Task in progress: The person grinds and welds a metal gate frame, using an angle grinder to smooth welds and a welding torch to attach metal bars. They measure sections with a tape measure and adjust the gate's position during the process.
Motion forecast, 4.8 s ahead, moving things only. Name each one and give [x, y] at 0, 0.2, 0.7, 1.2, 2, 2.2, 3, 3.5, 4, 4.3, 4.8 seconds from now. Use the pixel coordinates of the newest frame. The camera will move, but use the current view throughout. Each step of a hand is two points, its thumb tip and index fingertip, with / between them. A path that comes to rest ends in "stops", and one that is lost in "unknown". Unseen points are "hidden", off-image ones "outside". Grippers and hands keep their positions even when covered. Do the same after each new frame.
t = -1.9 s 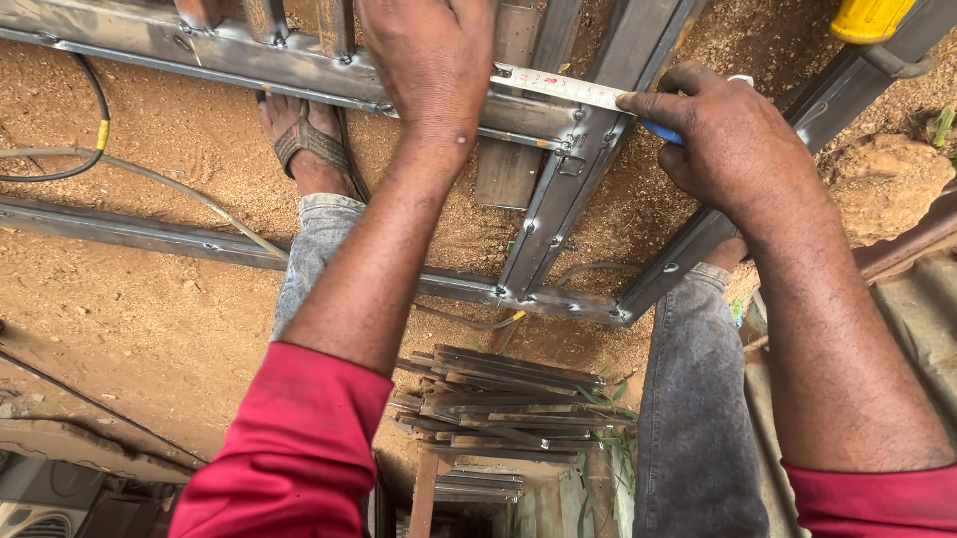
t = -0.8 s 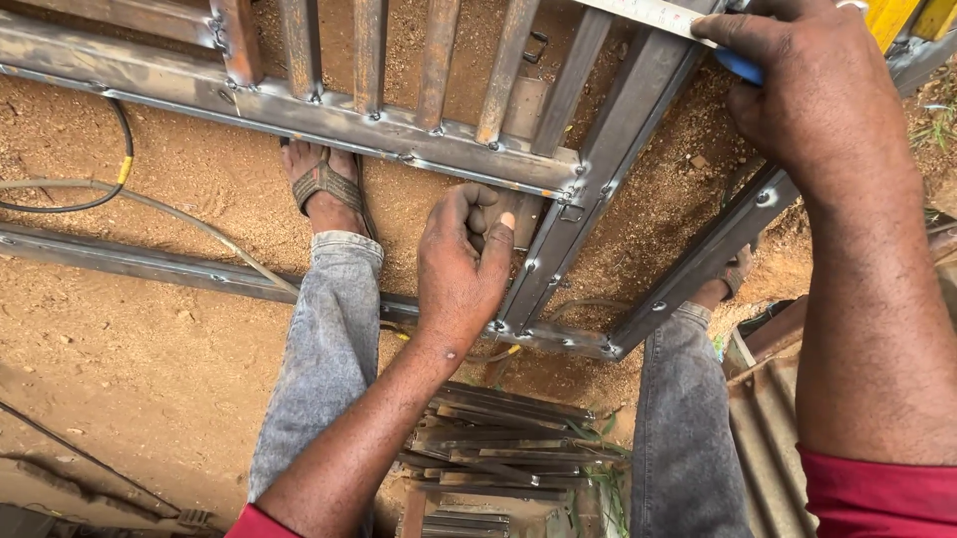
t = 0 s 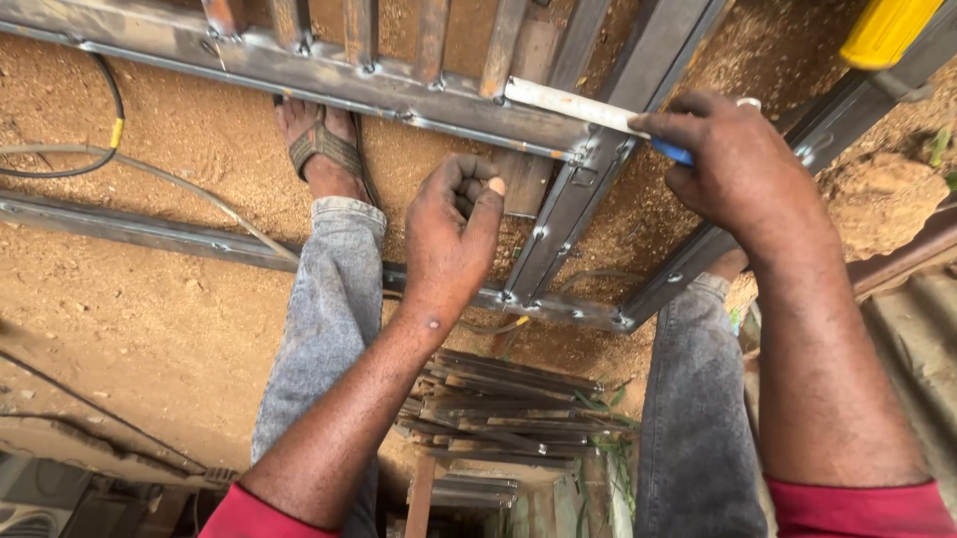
blue and white tape measure: [674, 148] [674, 146] [453, 361] [498, 337] hidden hidden hidden hidden hidden hidden hidden
yellow welding electrode holder: [888, 30] [888, 30] [888, 30] [888, 30] outside outside [660, 286] [659, 292] [690, 310] [632, 295] [638, 290]
short gray steel bar: [580, 39] [580, 39] [580, 39] [584, 41] outside outside outside [612, 18] stops
left hand: [494, 193]/[491, 181] [490, 196]/[487, 183] [501, 348]/[471, 304] [537, 337]/[512, 295] [594, 49]/outside [576, 61]/outside [586, 86]/outside [593, 93]/[540, 31] [592, 96]/[539, 53] [589, 100]/[536, 37] [592, 99]/[540, 40]
right hand: [673, 183]/[639, 136] [676, 179]/[640, 133] [544, 292]/[541, 224] [592, 67]/[599, 53] [902, 8]/outside [877, 126]/[954, 66] [568, 309]/[672, 253] [565, 312]/[661, 256] [592, 310]/[644, 256] [569, 316]/[654, 264] [564, 312]/[649, 268]

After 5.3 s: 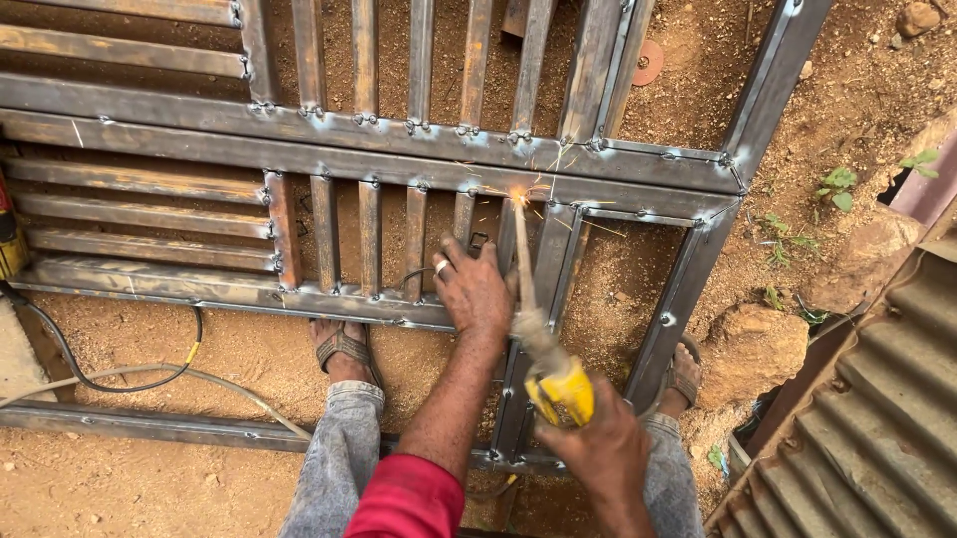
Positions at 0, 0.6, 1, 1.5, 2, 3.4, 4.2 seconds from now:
yellow welding electrode holder: [558, 389] [554, 388] [552, 387] [552, 386] [550, 379] [564, 476] [551, 478]
left hand: [516, 274]/[483, 252] [509, 263]/[482, 241] [511, 270]/[484, 253] [512, 265]/[483, 257] [515, 265]/[483, 259] [474, 269]/[471, 265] [470, 285]/[460, 278]
right hand: [538, 423]/[585, 377] [532, 423]/[581, 372] [529, 428]/[585, 369] [528, 425]/[583, 364] [527, 418]/[580, 362] [527, 520]/[570, 465] [519, 527]/[572, 465]

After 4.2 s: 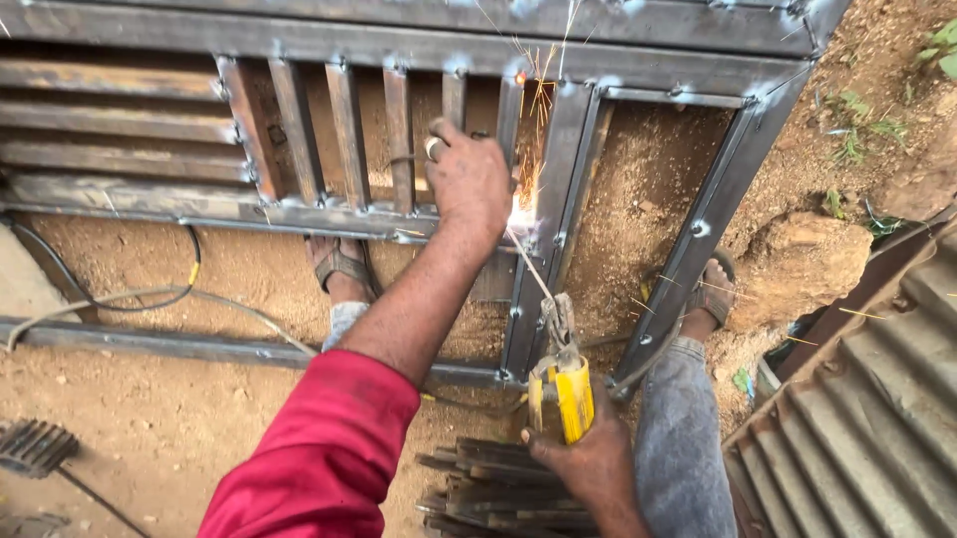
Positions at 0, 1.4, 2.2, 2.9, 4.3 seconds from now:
yellow welding electrode holder: [564, 393] [562, 380] [562, 388] [568, 378] [581, 372]
left hand: [472, 182]/[460, 174] [466, 138]/[470, 100] [495, 150]/[474, 127] [497, 160]/[467, 85] [515, 153]/[491, 94]
right hand: [526, 441]/[588, 379] [526, 423]/[580, 363] [530, 433]/[573, 372] [526, 413]/[567, 364] [535, 413]/[573, 370]

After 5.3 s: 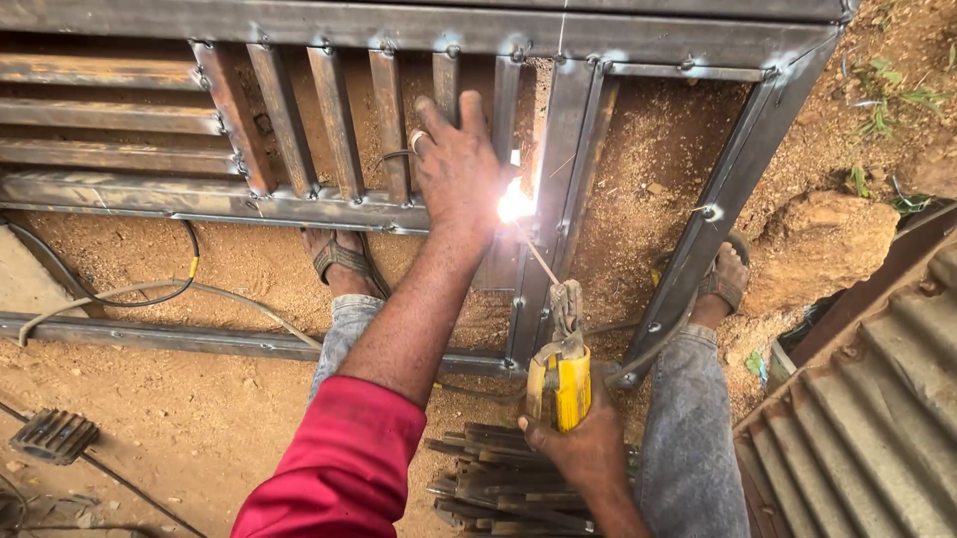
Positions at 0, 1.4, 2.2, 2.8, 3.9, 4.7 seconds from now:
yellow welding electrode holder: [561, 381] [564, 377] [564, 371] [577, 363] stops
short gray steel bar: [505, 114] [477, 127] stops
left hand: [511, 167]/[464, 106] [537, 477]/[528, 446] [548, 475]/[533, 423] [548, 473]/[534, 434] [553, 480]/[536, 425] [551, 473]/[538, 436]
right hand: [524, 423]/[568, 365] [533, 406]/[578, 354] [534, 398]/[578, 344] [535, 392]/[585, 344] [540, 394]/[584, 342] [542, 388]/[583, 342]

